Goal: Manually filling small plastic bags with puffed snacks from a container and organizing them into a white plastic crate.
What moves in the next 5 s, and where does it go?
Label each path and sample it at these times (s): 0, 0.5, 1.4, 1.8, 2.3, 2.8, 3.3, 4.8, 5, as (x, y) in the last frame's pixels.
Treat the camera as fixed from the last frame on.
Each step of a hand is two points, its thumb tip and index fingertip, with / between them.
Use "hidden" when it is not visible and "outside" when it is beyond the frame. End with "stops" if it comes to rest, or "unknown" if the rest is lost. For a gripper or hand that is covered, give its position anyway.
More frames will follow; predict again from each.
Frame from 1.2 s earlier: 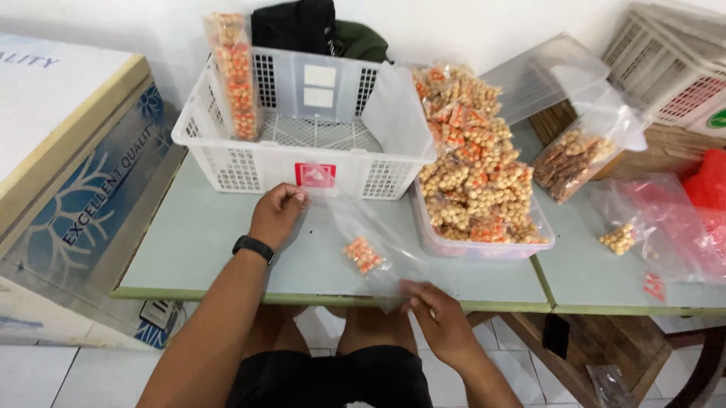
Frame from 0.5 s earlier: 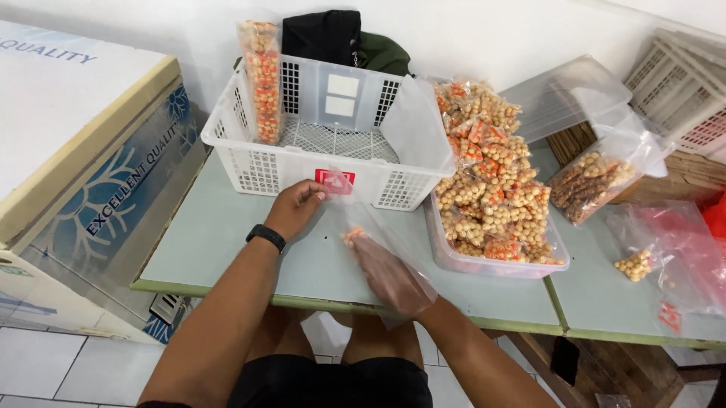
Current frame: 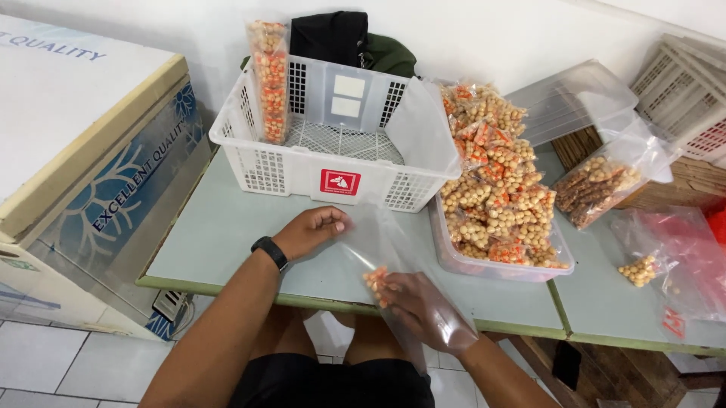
large clear plastic bag: (399, 283) (392, 278) (386, 258) (388, 249) (399, 258) (394, 258) (402, 263) (444, 292) (445, 296)
small orange puffed snack packet: (379, 286) (356, 259) (356, 239) (355, 251) (362, 247) (363, 230) (358, 245) (383, 264) (388, 273)
left hand: (343, 227)/(350, 225) (340, 223)/(345, 223) (332, 206)/(339, 209) (332, 205)/(341, 208) (342, 210)/(350, 211) (336, 229)/(343, 199) (350, 257)/(361, 229) (394, 265)/(407, 245) (385, 267)/(406, 243)
right hand: (392, 307)/(380, 284) (375, 295)/(367, 263) (361, 250)/(353, 232) (362, 269)/(354, 252) (385, 290)/(370, 265) (368, 281)/(365, 248) (377, 270)/(362, 248) (400, 289)/(404, 258) (406, 289)/(411, 261)

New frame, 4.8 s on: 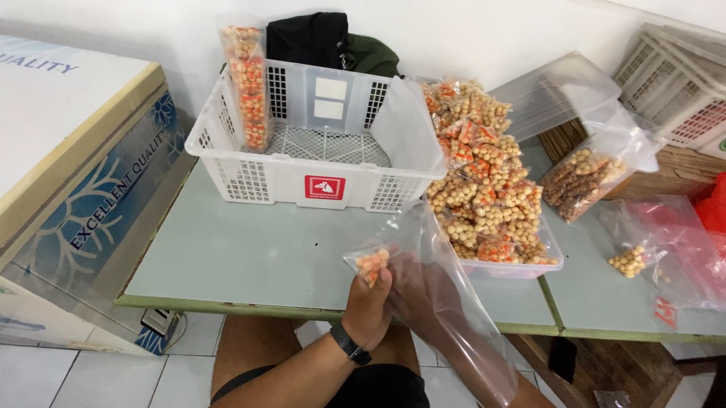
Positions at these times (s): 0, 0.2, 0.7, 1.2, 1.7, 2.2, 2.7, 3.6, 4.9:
large clear plastic bag: (433, 292) (435, 296) (425, 296) (423, 296) (421, 294) (422, 296) (416, 298) (363, 268) (380, 268)
small orange puffed snack packet: (371, 266) (376, 275) (362, 271) (372, 282) (374, 272) (366, 269) (363, 267) (304, 246) (315, 237)
left hand: (381, 268)/(395, 246) (372, 270)/(394, 244) (377, 280)/(396, 252) (369, 288)/(396, 260) (364, 270)/(375, 254) (370, 254)/(383, 241) (353, 253)/(381, 260) (289, 231)/(315, 227) (295, 223)/(322, 217)
right hand: (389, 292)/(391, 260) (395, 291)/(399, 262) (389, 293)/(376, 273) (387, 297)/(379, 280) (388, 292)/(390, 287) (386, 297)/(379, 283) (391, 292)/(372, 270) (430, 337)/(406, 319) (451, 310)/(451, 315)

